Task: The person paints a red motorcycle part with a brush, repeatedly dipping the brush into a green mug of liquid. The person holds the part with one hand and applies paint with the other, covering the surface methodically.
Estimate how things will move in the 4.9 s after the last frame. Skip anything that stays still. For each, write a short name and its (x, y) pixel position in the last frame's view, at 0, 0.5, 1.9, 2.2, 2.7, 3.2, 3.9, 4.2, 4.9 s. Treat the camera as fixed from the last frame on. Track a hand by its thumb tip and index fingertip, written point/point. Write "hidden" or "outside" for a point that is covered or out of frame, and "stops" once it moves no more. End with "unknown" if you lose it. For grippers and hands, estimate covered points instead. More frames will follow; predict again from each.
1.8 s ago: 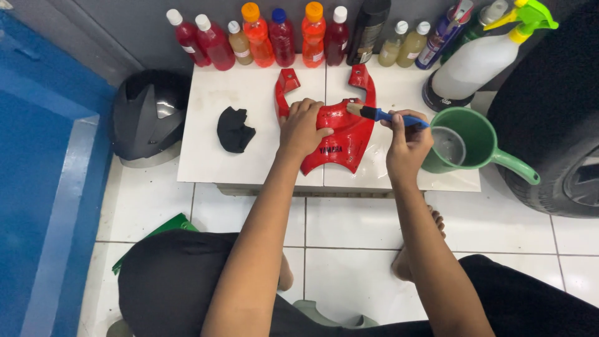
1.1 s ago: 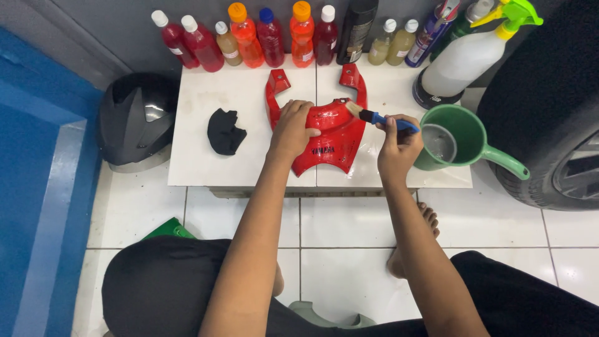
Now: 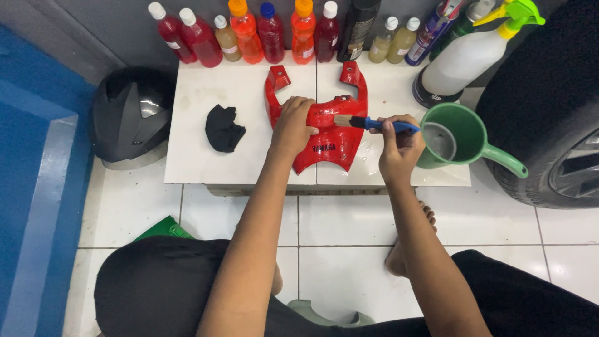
blue-handled paintbrush: (376, 124) (369, 126) (371, 127) (358, 133) (352, 135) (352, 134) (353, 135) (355, 134) (338, 149)
left hand: (316, 129)/(313, 102) (315, 128)/(313, 102) (309, 132)/(314, 104) (312, 132)/(317, 105) (301, 128)/(315, 105) stops
right hand: (388, 118)/(386, 121) (379, 121)/(378, 125) (378, 120)/(377, 124) (362, 126)/(363, 131) (354, 129)/(356, 132) (356, 125)/(357, 130) (358, 126)/(361, 127) (361, 125)/(363, 126) (341, 140)/(343, 140)

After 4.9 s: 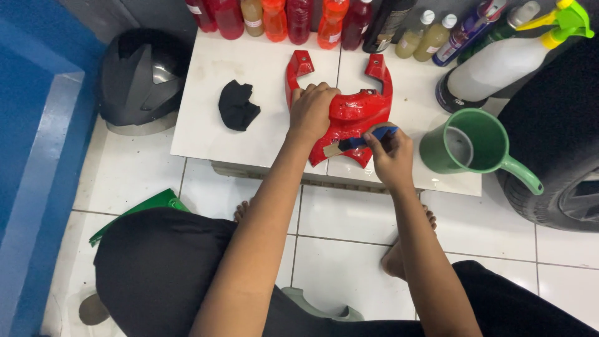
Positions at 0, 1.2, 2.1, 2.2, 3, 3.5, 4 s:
blue-handled paintbrush: (361, 141) (402, 131) (398, 121) (410, 118) (393, 124) (457, 114) (503, 143)
red Yamaha motorcycle panel: (340, 120) (339, 120) (340, 118) (338, 118) (335, 119) (339, 120) (347, 131)
left hand: (322, 115)/(338, 93) (320, 115)/(336, 95) (337, 122)/(343, 94) (334, 121)/(341, 93) (327, 122)/(337, 95) (342, 125)/(354, 84) (460, 180)/(454, 121)
right hand: (366, 132)/(367, 133) (412, 122)/(411, 123) (406, 118)/(406, 119) (420, 115)/(419, 117) (395, 121)/(396, 122) (467, 108)/(466, 112) (505, 140)/(509, 137)

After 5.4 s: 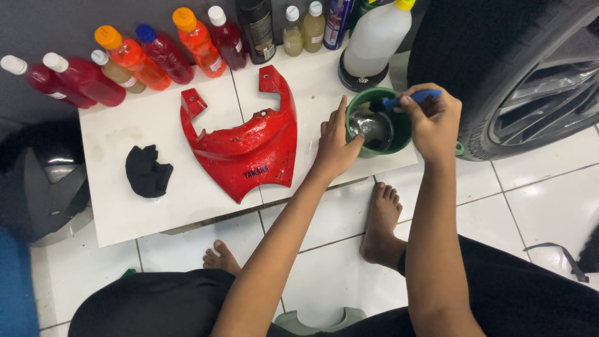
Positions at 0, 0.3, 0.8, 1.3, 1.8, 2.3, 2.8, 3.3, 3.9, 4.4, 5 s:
blue-handled paintbrush: (401, 101) (401, 104) (401, 103) (398, 105) (403, 100) (402, 105) (421, 88) (297, 126) (302, 117) (292, 119) (291, 136)
red Yamaha motorcycle panel: (246, 151) (246, 151) (246, 151) (246, 151) (246, 151) (246, 151) (246, 151) (243, 143) (239, 139) (236, 140) (233, 140)
left hand: (360, 136)/(344, 98) (359, 142)/(353, 106) (361, 142)/(355, 106) (363, 141)/(354, 105) (361, 142)/(354, 108) (362, 143)/(356, 109) (333, 116)/(319, 93) (247, 139)/(236, 112) (250, 132)/(238, 109) (246, 131)/(236, 109) (244, 131)/(234, 110)
right hand: (399, 96)/(401, 96) (401, 102)/(400, 106) (404, 99)/(402, 103) (406, 99)/(408, 99) (406, 99)/(411, 98) (400, 104)/(403, 109) (438, 77)/(439, 81) (297, 123)/(297, 122) (310, 110)/(308, 111) (297, 113)/(297, 115) (290, 130)/(290, 128)

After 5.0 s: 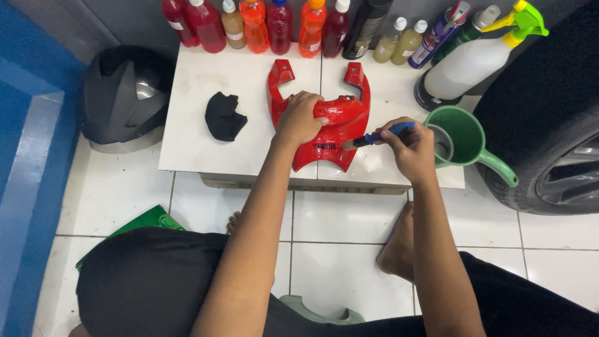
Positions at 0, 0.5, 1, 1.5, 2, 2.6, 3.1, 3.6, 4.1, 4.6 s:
blue-handled paintbrush: (378, 137) (380, 135) (370, 141) (370, 142) (381, 134) (386, 127) (381, 123) (370, 125) (371, 127) (390, 120)
right hand: (378, 132)/(380, 130) (379, 133)/(380, 132) (372, 135)/(372, 133) (372, 136)/(372, 135) (381, 130)/(381, 128) (395, 121)/(395, 121) (392, 118)/(392, 119) (377, 120)/(378, 122) (379, 120)/(381, 122) (397, 118)/(397, 120)

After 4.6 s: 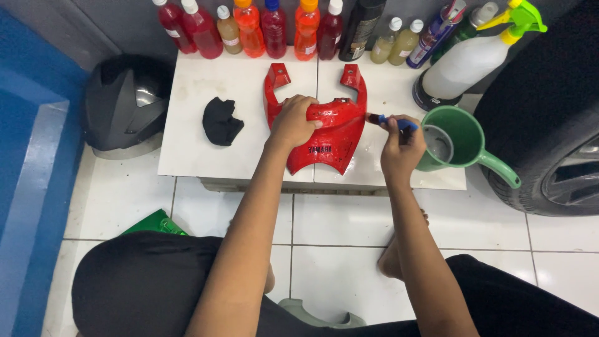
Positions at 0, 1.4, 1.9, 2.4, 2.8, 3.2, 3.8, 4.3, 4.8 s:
blue-handled paintbrush: (388, 121) (385, 116) (383, 116) (381, 120) (383, 122) (391, 120) (435, 107) (463, 104) (505, 128)
left hand: (320, 125)/(318, 105) (317, 125)/(316, 105) (315, 126)/(316, 106) (316, 127)/(314, 106) (318, 128)/(314, 107) (336, 140)/(326, 106) (321, 146)/(325, 115) (317, 129)/(331, 134) (325, 134)/(354, 113)
right hand: (396, 118)/(396, 120) (392, 114)/(391, 117) (385, 116)/(384, 121) (382, 121)/(380, 122) (385, 121)/(384, 123) (397, 116)/(395, 117) (446, 103)/(447, 104) (478, 98)/(476, 101) (519, 115)/(519, 119)

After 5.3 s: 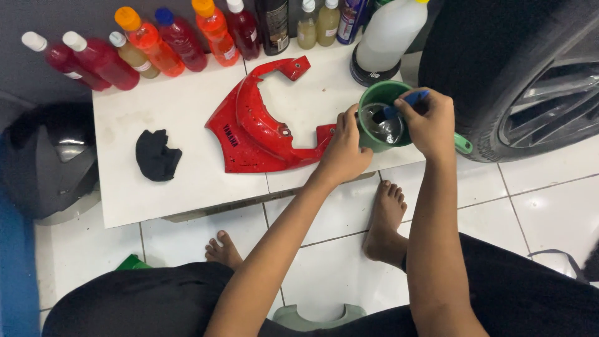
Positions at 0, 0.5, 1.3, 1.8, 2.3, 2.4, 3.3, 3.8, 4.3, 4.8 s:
blue-handled paintbrush: (400, 105) (405, 102) (408, 100) (406, 98) (404, 103) (410, 102) (341, 119) (342, 135) (333, 142) (332, 133)
left hand: (362, 150)/(358, 107) (369, 133)/(359, 109) (364, 136)/(354, 105) (364, 137)/(361, 103) (370, 135)/(358, 102) (375, 135)/(352, 109) (281, 117)/(276, 97) stops
right hand: (399, 101)/(402, 97) (413, 89)/(411, 91) (406, 99)/(408, 99) (407, 94)/(409, 96) (411, 93)/(413, 94) (420, 90)/(422, 94) (343, 111)/(346, 108) (345, 129)/(348, 129) (336, 135)/(338, 135) (338, 126)/(340, 128)

